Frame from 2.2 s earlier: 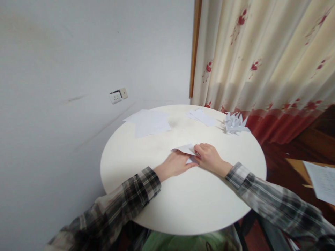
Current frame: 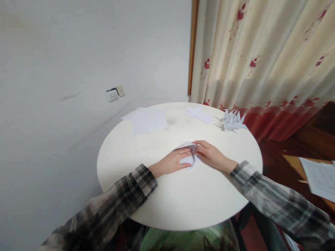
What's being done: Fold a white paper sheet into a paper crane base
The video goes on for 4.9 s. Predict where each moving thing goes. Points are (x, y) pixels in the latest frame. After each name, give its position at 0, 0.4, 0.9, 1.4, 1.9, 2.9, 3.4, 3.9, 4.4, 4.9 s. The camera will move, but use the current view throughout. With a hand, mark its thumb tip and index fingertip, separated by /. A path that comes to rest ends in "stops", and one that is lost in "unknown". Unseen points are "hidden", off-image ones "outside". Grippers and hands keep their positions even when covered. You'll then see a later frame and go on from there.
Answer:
left hand: (191, 165)/(194, 155) (192, 165)/(192, 152) (190, 165)/(191, 153) (188, 168)/(194, 162) (189, 168)/(191, 155) (189, 168)/(194, 160) (188, 168)/(193, 159) (187, 170)/(194, 165) stops

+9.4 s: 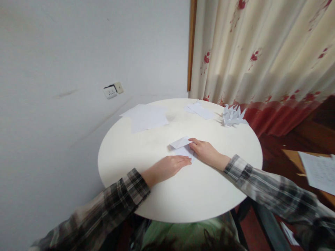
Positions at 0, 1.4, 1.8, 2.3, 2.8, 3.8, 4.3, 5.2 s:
left hand: (184, 166)/(191, 164) (186, 167)/(192, 165) (185, 167)/(192, 164) (186, 168)/(192, 164) (192, 165)/(193, 158) (189, 157)/(190, 158) (190, 163)/(191, 162) (191, 162)/(193, 155)

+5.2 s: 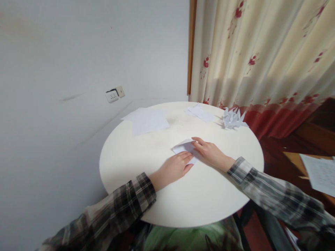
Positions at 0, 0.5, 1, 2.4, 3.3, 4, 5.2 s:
left hand: (192, 165)/(194, 157) (192, 166)/(194, 159) (193, 166)/(194, 159) (193, 166)/(194, 156) (194, 167)/(195, 155) (195, 168)/(196, 155) (192, 150)/(193, 147)

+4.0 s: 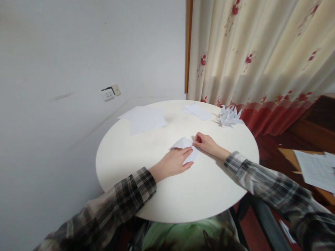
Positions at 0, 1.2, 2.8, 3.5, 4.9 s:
left hand: (193, 163)/(194, 151) (190, 145)/(191, 143) unknown

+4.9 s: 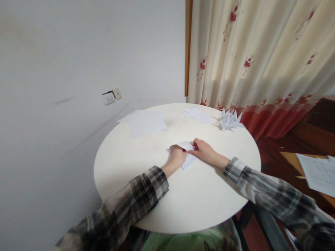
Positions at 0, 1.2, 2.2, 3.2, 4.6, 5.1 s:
folded white paper: (187, 153) (182, 152) (185, 152) (183, 154) (182, 159) (182, 159)
left hand: (187, 149)/(190, 148) (189, 168)/(194, 162) (187, 159)/(187, 157) (189, 142)/(185, 134) (189, 140)/(193, 139) (189, 139)/(193, 140)

